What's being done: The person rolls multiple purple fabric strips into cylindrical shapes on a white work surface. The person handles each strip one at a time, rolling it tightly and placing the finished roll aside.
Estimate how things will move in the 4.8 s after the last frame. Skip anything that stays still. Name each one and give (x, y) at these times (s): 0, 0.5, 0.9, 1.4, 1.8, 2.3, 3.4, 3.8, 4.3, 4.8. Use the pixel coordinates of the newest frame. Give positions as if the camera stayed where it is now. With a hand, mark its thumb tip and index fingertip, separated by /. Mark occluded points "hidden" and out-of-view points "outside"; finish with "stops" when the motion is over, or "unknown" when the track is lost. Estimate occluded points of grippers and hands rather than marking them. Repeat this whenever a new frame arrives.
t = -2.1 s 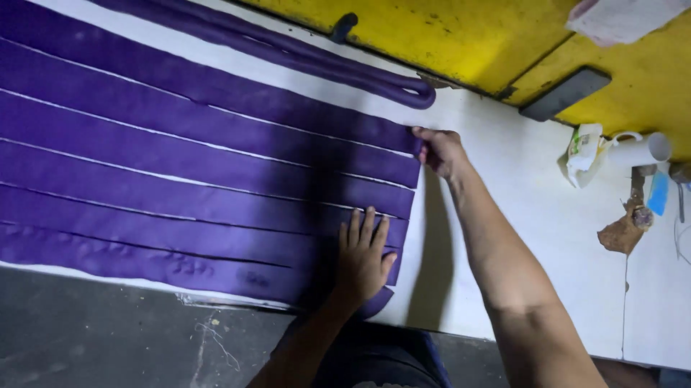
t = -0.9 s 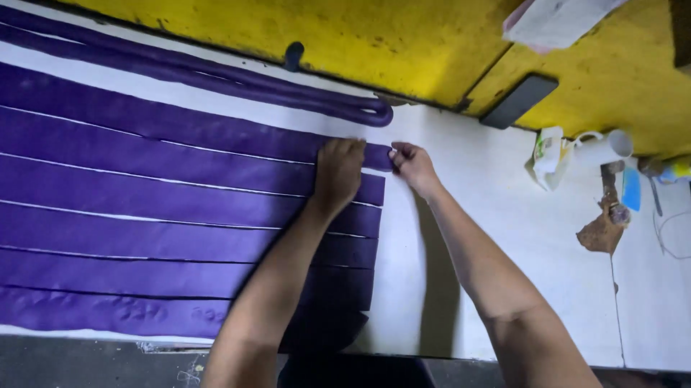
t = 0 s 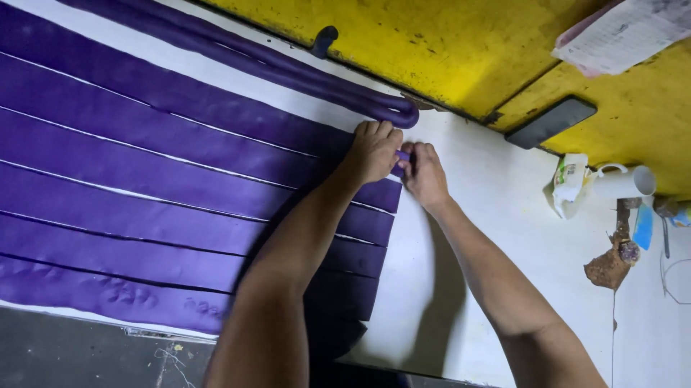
purple dough-like strip: (194, 102) (192, 101) (185, 108) (177, 92) (180, 92) (173, 87) (179, 95) (180, 96) (184, 102) (187, 94)
left hand: (398, 159)/(397, 144) (399, 164)/(397, 142) (396, 148)/(395, 134) (385, 154)/(380, 137) (377, 150)/(372, 130) (358, 153)/(354, 139) (347, 143)/(345, 124) (336, 140)/(332, 125) (318, 140)/(315, 116) (318, 120)/(305, 105)
right hand: (400, 161)/(404, 150) (398, 167)/(404, 148) (406, 154)/(409, 129) (386, 129)/(395, 136) (380, 128)/(389, 132) (367, 139)/(376, 142) (357, 120)/(365, 126) (349, 116)/(359, 127) (324, 113)/(333, 114) (323, 140)/(323, 110)

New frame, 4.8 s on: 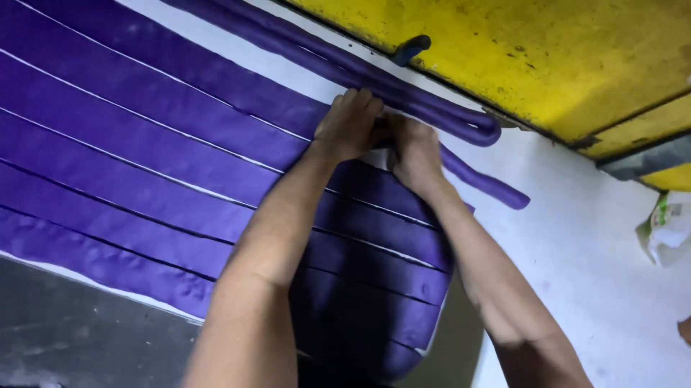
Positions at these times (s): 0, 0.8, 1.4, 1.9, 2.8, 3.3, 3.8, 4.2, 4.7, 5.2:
purple dough-like strip: (259, 99) (230, 91) (229, 88) (222, 83) (208, 83) (188, 77) (202, 80) (208, 67) (182, 78) (214, 89)
left hand: (387, 129)/(375, 112) (366, 138)/(361, 118) (339, 137)/(338, 115) (323, 136)/(320, 115) (311, 121)/(312, 98) (288, 121)/(282, 105) (289, 123)/(291, 106) (308, 124)/(313, 104) (285, 113)/(285, 86) (277, 115)/(275, 95)
right hand: (390, 150)/(392, 118) (381, 100)/(392, 118) (354, 122)/(363, 122) (327, 145)/(343, 130) (329, 102)/(340, 102) (301, 109)/(311, 101) (293, 114)/(301, 111) (313, 114)/(316, 106) (291, 108)/(312, 99) (303, 87)/(313, 97)

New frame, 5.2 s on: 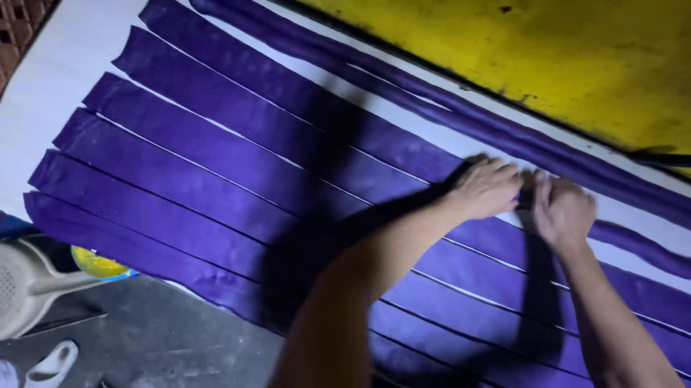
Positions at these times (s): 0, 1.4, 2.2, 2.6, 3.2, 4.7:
purple dough-like strip: (432, 167) (388, 141) (379, 134) (369, 132) (387, 132) (373, 130)
left hand: (514, 204)/(513, 184) (481, 176)/(481, 158) (451, 175)/(448, 156) (435, 170)/(427, 150) (422, 152)/(411, 130) (389, 145)/(389, 125)
right hand: (540, 177)/(541, 183) (501, 162)/(508, 161) (470, 159)/(481, 162) (449, 159)/(462, 164) (441, 158)/(451, 145) (408, 121)/(420, 130)

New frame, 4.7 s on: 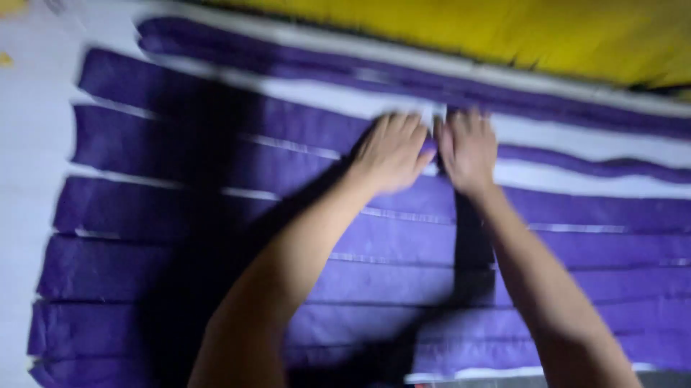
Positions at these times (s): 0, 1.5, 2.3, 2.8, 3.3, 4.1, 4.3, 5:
purple dough-like strip: (405, 145) (393, 119) (380, 113) (375, 136) (385, 132) (364, 138) (360, 123) (362, 139)
left hand: (432, 158)/(423, 137) (388, 131)/(385, 107) (360, 134)/(353, 107) (338, 138)/(335, 106) (342, 126)/(328, 100) (307, 131)/(299, 113) (303, 124)/(295, 99) (271, 118)/(268, 98)
right hand: (442, 128)/(450, 132) (395, 129)/(399, 105) (367, 93)/(379, 100) (342, 111)/(353, 103) (357, 137)/(357, 103) (332, 106)/(345, 114) (309, 86)/(326, 96) (291, 128)/(296, 107)

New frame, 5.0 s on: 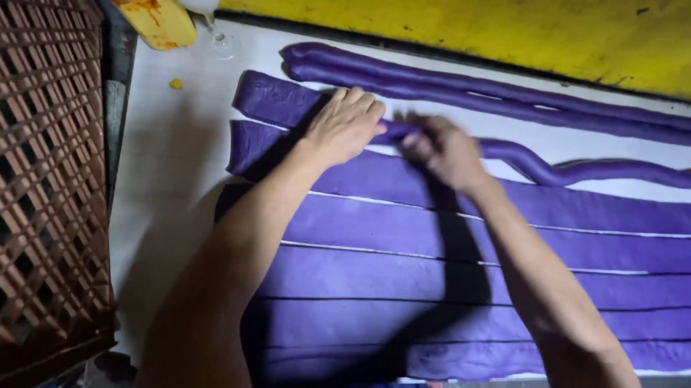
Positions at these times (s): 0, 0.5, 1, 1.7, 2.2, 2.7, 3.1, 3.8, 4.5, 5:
purple dough-like strip: (480, 149) (469, 139) (463, 138) (471, 144) (521, 125) (509, 127) (505, 127) (524, 131) (511, 134) (504, 132)
left hand: (384, 129)/(381, 111) (372, 123)/(373, 109) (356, 126)/(355, 110) (355, 124)/(339, 99) (427, 131)/(416, 111) (404, 137)/(398, 116) (390, 140)/(382, 118) (402, 118)/(395, 110) (388, 126)/(377, 108) (364, 124)/(354, 100)
right hand: (412, 139)/(414, 119) (384, 125)/(388, 116) (383, 113)/(392, 116) (419, 139)/(434, 138) (421, 141)/(429, 113) (418, 113)/(429, 116) (394, 112)/(404, 106) (416, 110)/(416, 108) (393, 86)/(406, 96) (370, 98)/(384, 101)

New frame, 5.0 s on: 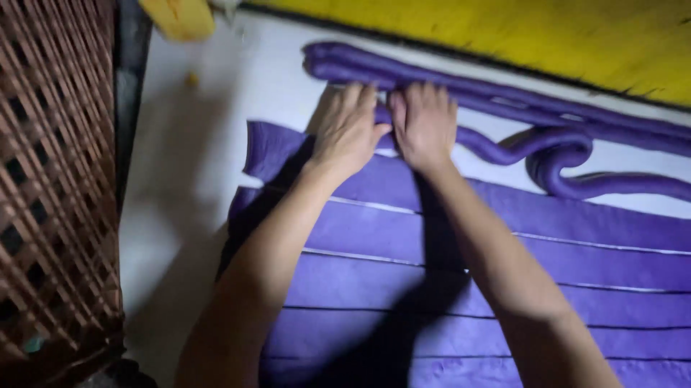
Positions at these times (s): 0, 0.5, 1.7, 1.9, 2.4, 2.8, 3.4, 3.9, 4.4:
left hand: (385, 127)/(376, 100) (382, 113)/(384, 98) (371, 132)/(370, 113) (376, 140)/(370, 107) (366, 123)/(366, 99) (365, 130)/(367, 104) (359, 131)/(353, 102) (361, 140)/(360, 117) (389, 98)/(381, 102)
right hand: (394, 100)/(407, 103) (391, 97)/(400, 102) (381, 109)/(390, 109) (376, 92)/(393, 101) (370, 118)/(387, 101) (381, 111)/(388, 106) (361, 88)/(378, 88) (385, 128)/(390, 100) (446, 161)/(467, 138)

